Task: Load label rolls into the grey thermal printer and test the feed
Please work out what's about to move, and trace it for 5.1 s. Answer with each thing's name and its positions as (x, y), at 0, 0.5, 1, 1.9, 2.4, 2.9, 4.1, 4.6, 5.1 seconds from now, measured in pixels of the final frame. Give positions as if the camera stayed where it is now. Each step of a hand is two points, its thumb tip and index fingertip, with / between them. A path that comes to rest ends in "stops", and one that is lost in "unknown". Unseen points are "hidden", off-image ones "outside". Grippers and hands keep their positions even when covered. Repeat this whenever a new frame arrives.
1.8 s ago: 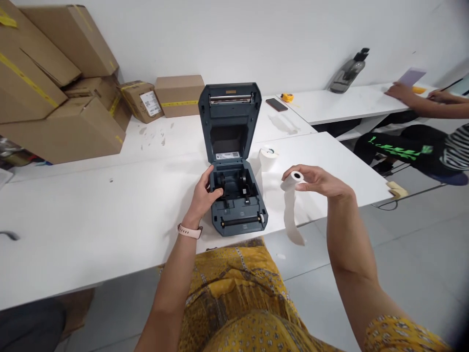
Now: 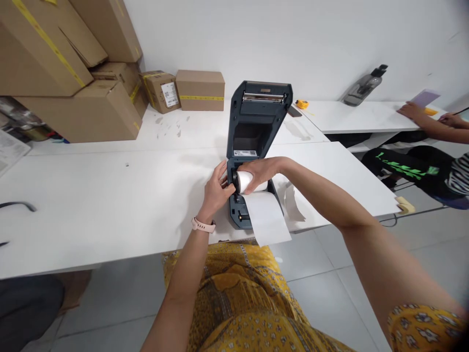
grey thermal printer with hinged lid: (253, 158) (255, 161) (263, 178) (257, 186) (257, 187) (261, 190) (260, 188) (258, 187) (263, 185)
left hand: (236, 186)/(227, 161) (235, 186)/(230, 162) (227, 174)/(220, 161) (244, 206)/(225, 185) (246, 208)/(229, 187) (267, 237)/(268, 253) (233, 222)/(229, 201) (232, 220)/(227, 199) unknown
right hand: (246, 196)/(242, 182) (268, 112)/(266, 118) (297, 135)/(276, 126) (275, 206)/(277, 187) (275, 208)/(285, 187) (284, 230)/(280, 201) (276, 218)/(270, 197) (289, 218)/(287, 195) (296, 216)/(293, 183)

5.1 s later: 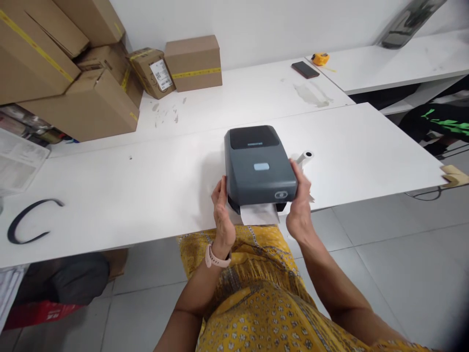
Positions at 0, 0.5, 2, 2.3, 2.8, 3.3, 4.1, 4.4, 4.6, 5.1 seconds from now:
grey thermal printer with hinged lid: (259, 167) (252, 140) stops
large white label roll: hidden (250, 162) (254, 160) (314, 134) (289, 139) stops
small white label roll: (305, 159) (305, 159) (305, 159) (305, 159) (305, 159) (304, 155) (245, 171) (247, 170) (247, 169) (250, 172)
right hand: (296, 199)/(294, 161) (297, 46)/(284, 14) (260, 175)/(243, 152) (330, 131)/(312, 102) (288, 147)/(281, 127) (302, 165)/(297, 156) (248, 175)/(244, 170) unknown

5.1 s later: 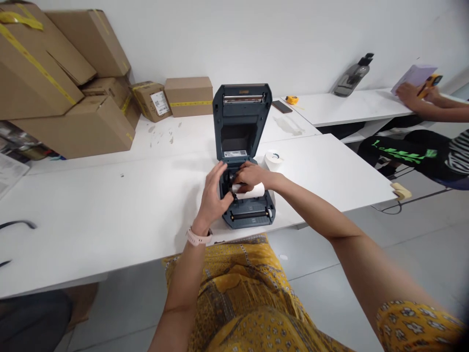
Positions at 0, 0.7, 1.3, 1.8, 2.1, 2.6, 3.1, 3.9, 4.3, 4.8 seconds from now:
grey thermal printer with hinged lid: (243, 159) (241, 158) (236, 158) (247, 182) (242, 185) (244, 186) stops
left hand: (231, 191)/(228, 165) (251, 208)/(250, 211) (255, 225)/(261, 225) (251, 230)/(256, 230) (245, 231)/(243, 225) (254, 230)/(241, 209) (253, 227)/(247, 210) (261, 227)/(257, 237) (250, 229)/(254, 244) (226, 220)/(220, 200)
right hand: (237, 192)/(240, 189) (241, 190)/(239, 188) (251, 57)/(241, 88) (270, 200)/(250, 183) (264, 215)/(248, 199) (270, 218)/(250, 201) (271, 220)/(258, 199) (286, 228)/(268, 202) (261, 211)/(249, 197) (275, 216)/(267, 191)

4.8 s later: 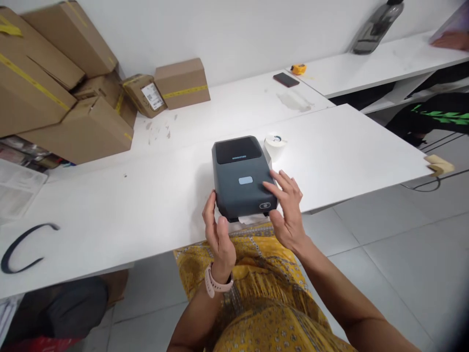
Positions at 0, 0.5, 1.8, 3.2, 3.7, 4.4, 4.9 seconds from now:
grey thermal printer with hinged lid: (243, 177) (239, 154) (236, 147) (235, 149) (238, 146) stops
large white label roll: (275, 147) (275, 147) (275, 147) (275, 144) (250, 144) (239, 172) (239, 172)
small white label roll: (239, 179) (239, 179) (241, 180) (298, 162) stops
left hand: (220, 216)/(213, 194) (216, 163)/(208, 151) (229, 178)/(211, 153) (227, 179)/(211, 154) (230, 178)/(211, 153) (228, 179)/(213, 153) (225, 181)/(220, 157)
right hand: (270, 209)/(261, 182) (268, 115)/(270, 68) (236, 182)/(240, 180) (274, 154)/(273, 137) (254, 160)/(245, 143) (237, 184)/(228, 167) (234, 185)/(228, 164)

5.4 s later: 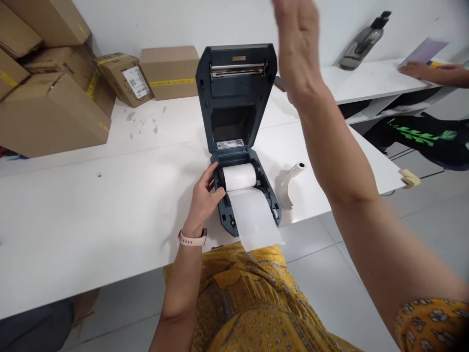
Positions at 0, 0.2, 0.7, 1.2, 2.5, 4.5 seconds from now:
grey thermal printer with hinged lid: (238, 147) (237, 147) (238, 147) (254, 179) (243, 188) (241, 185)
left hand: (224, 187)/(219, 162) (227, 186)/(219, 161) (253, 238)/(268, 223) (248, 241)/(262, 238) (227, 234)/(234, 222) (211, 225)/(209, 197)
right hand: (255, 5)/(231, 63) outside/(237, 66) (251, 14)/(264, 55) (295, 147)/(251, 136) (275, 233)/(250, 218) (267, 224)/(247, 200)

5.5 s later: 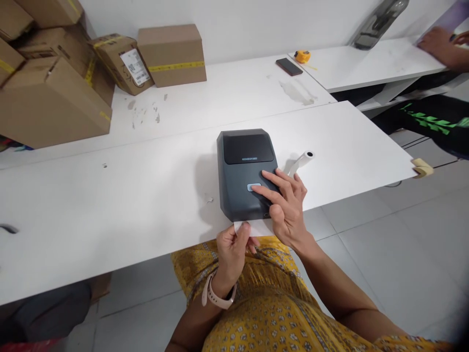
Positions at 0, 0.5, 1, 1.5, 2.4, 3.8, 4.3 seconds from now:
grey thermal printer with hinged lid: (248, 174) (250, 175) (248, 174) (251, 175) (243, 137) (245, 140) (242, 140)
large white label roll: hidden hidden hidden hidden (244, 164) (308, 139) (277, 135)
left hand: (250, 221)/(252, 241) (244, 223)/(247, 241) (216, 214)/(215, 193) (217, 216)/(214, 192) (225, 169)/(218, 154) (224, 175)/(211, 148) (225, 175)/(212, 148)
right hand: (271, 204)/(250, 187) (275, 207)/(262, 185) (292, 206)/(278, 180) (289, 209)/(279, 179) unknown

